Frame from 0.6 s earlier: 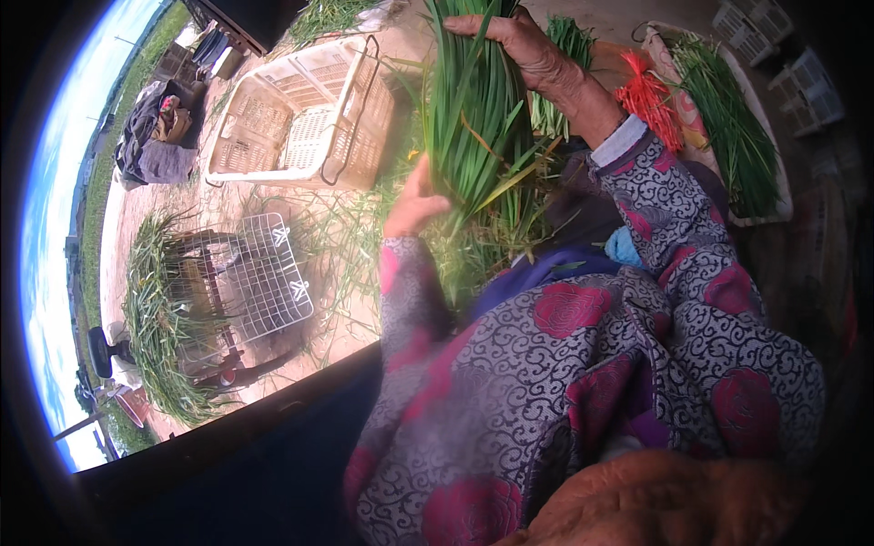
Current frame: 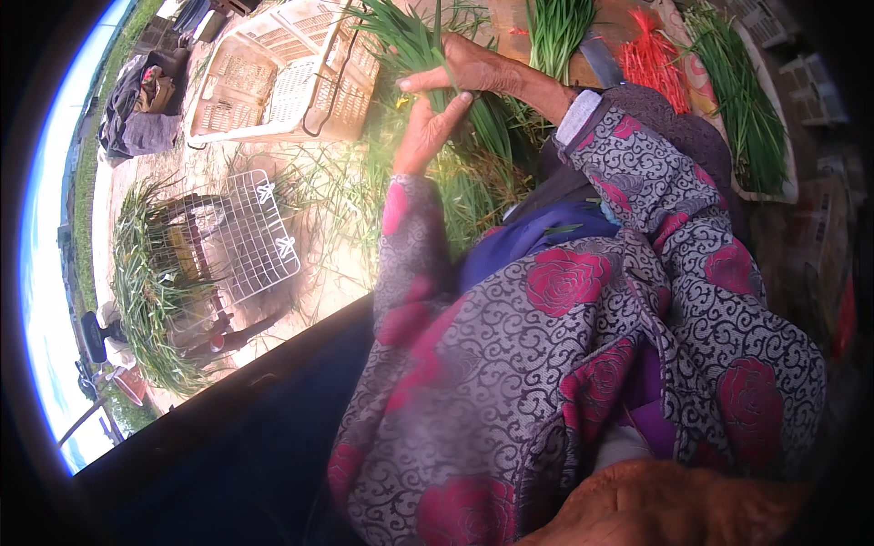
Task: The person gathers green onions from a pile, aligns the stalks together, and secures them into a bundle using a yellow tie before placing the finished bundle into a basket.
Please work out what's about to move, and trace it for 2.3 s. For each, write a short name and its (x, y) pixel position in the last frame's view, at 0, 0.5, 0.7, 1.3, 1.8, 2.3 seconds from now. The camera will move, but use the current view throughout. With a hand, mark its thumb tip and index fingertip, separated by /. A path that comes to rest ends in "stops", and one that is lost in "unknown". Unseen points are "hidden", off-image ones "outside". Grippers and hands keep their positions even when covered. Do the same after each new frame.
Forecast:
bunch of green onions: (440, 68) (412, 53) (478, 85) (390, 136) (363, 117) (404, 144)
left hand: (462, 96)/(460, 97) (417, 194)/(407, 203) (472, 153)/(496, 164) (417, 145)/(419, 137) (413, 175)/(400, 154) (409, 205)/(406, 191)
right hand: (407, 78)/(405, 66) (421, 14)/(420, 8) (457, 91)/(461, 84) (460, 156)/(451, 147) (396, 105)/(391, 39) (444, 5)/(451, 12)

